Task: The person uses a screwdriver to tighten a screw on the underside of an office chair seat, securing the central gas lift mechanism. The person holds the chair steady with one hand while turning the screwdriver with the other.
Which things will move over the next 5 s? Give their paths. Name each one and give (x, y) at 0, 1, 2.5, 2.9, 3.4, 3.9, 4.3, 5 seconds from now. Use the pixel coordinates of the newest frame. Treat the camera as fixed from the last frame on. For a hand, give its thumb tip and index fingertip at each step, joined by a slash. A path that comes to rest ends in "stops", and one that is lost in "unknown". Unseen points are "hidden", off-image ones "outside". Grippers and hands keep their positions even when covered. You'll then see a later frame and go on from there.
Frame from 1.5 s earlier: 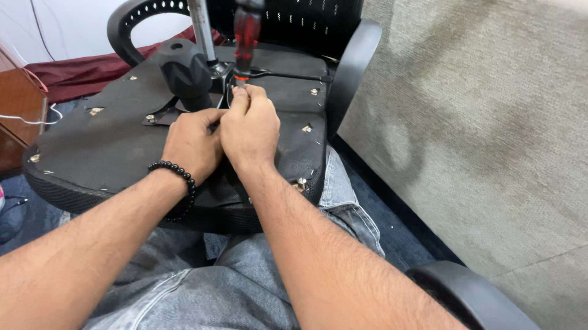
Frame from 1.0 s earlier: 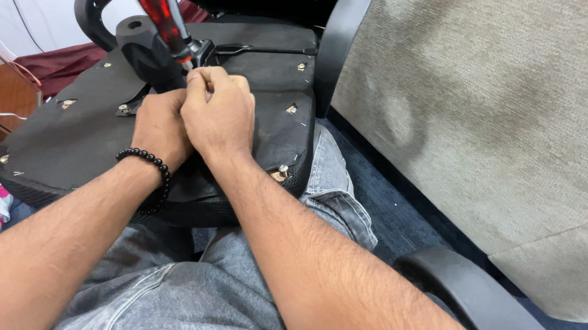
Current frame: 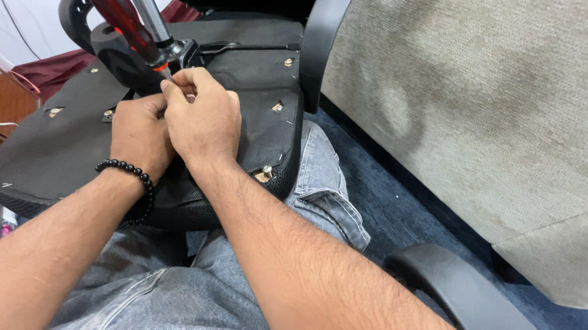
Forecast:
red and black screwdriver: (154, 57) (179, 44) (173, 41) (161, 46) (160, 43) (171, 41) (189, 40) (163, 38)
left hand: (185, 106)/(185, 106) (187, 111)/(185, 101) (184, 105)/(185, 106) (183, 109)/(188, 105) (184, 107)/(183, 100) (184, 115)/(186, 103) (188, 117)/(192, 93) (183, 105)/(188, 96)
right hand: (168, 86)/(176, 87) (181, 73)/(191, 71) (172, 81)/(187, 77) (176, 73)/(180, 71) (168, 73)/(175, 69) (167, 72)/(179, 79) (179, 67)/(187, 69) (174, 75)/(182, 70)

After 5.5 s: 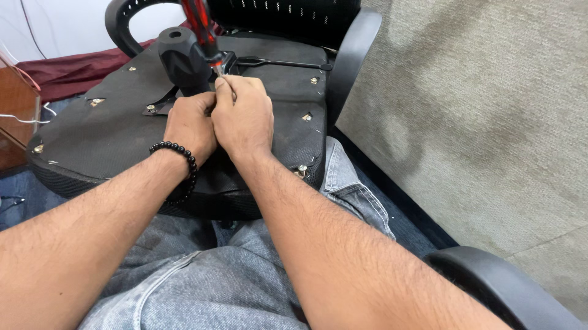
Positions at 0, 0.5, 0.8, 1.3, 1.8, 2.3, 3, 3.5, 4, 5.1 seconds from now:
red and black screwdriver: (211, 52) (201, 53) (210, 49) (208, 54) (224, 47) (222, 47) (232, 48) (230, 45) (220, 46) (234, 46)
right hand: (220, 80)/(221, 81) (211, 83)/(222, 89) (221, 77)/(224, 78) (213, 79)/(222, 82) (222, 77)/(232, 78) (222, 82)/(236, 79) (226, 81)/(237, 79) (229, 76)/(230, 76) stops

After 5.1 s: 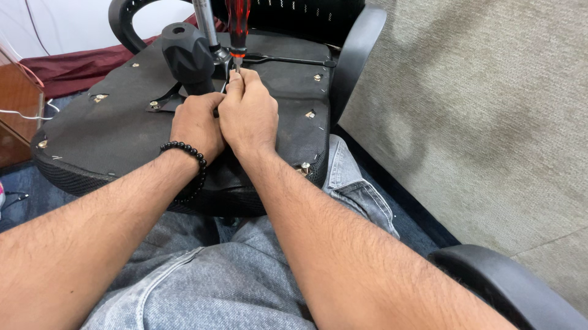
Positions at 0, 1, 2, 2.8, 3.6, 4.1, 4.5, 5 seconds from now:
red and black screwdriver: (238, 44) (236, 46) (209, 48) (225, 44) (216, 46) (220, 45) (234, 44) (244, 43)
right hand: (235, 77)/(235, 78) (232, 79)/(242, 81) (223, 80)/(225, 79) (227, 74)/(229, 78) (221, 75)/(230, 74) (224, 77)/(229, 81) (228, 74)/(238, 74) (237, 75)/(238, 75)

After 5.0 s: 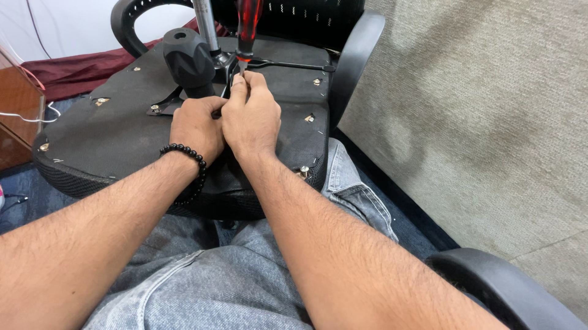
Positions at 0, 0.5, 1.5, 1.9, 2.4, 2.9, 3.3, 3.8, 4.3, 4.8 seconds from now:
red and black screwdriver: (245, 48) (239, 46) (241, 45) (235, 43) (217, 52) (238, 44) (230, 49) (218, 48) (236, 45) (249, 49)
right hand: (238, 78)/(239, 78) (235, 78)/(237, 79) (238, 78)/(243, 83) (236, 77)/(236, 80) (225, 84)/(230, 85) (235, 78)/(235, 82) (234, 84)/(237, 90) (226, 80)/(233, 87) (236, 77)/(237, 83) (239, 72)/(240, 79)

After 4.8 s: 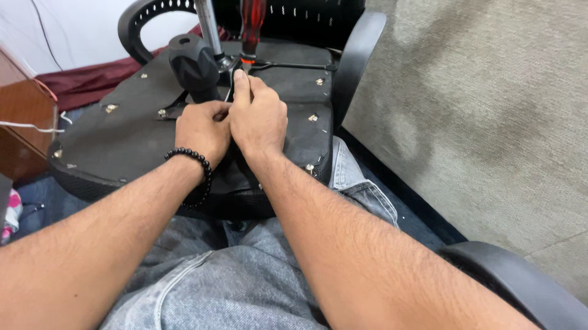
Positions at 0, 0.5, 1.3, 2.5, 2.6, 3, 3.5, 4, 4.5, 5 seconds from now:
red and black screwdriver: (249, 50) (259, 51) (238, 46) (228, 45) (229, 47) (220, 48) (239, 44) (221, 50) (216, 57) (223, 53)
right hand: (239, 73)/(241, 81) (244, 77)/(253, 87) (237, 76)/(238, 77) (229, 87)/(237, 80) (231, 90)/(239, 85) (230, 85)/(229, 80) (236, 84)/(242, 83) (230, 82)/(228, 68) (222, 88)/(233, 95) (225, 77)/(232, 78)

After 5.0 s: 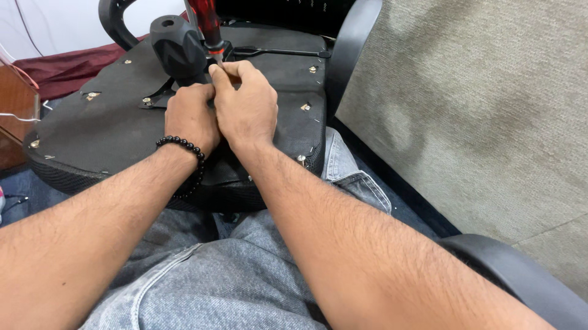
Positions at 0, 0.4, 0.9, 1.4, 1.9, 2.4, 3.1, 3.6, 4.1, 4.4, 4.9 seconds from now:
red and black screwdriver: (213, 41) (212, 43) (212, 43) (242, 46) (214, 40) (219, 39) (201, 45) (193, 50) (208, 47) (214, 46) (206, 43)
left hand: (218, 100)/(220, 94) (222, 100)/(215, 103) (224, 105)/(221, 103) (228, 100)/(229, 91) (222, 101)/(224, 98) (223, 108)/(224, 103) (219, 104)/(217, 104) (222, 105)/(217, 104) (219, 108)/(216, 109) (221, 102)/(223, 98) (220, 104)/(222, 104)
right hand: (216, 67)/(223, 69) (211, 64)/(213, 60) (214, 69)/(217, 62) (227, 69)/(238, 75) (216, 67)/(225, 69) (220, 71)/(221, 69) (207, 71)/(213, 69) (206, 74)/(207, 66) (210, 74)/(212, 64) (215, 71)/(224, 69) (219, 72)/(219, 65)

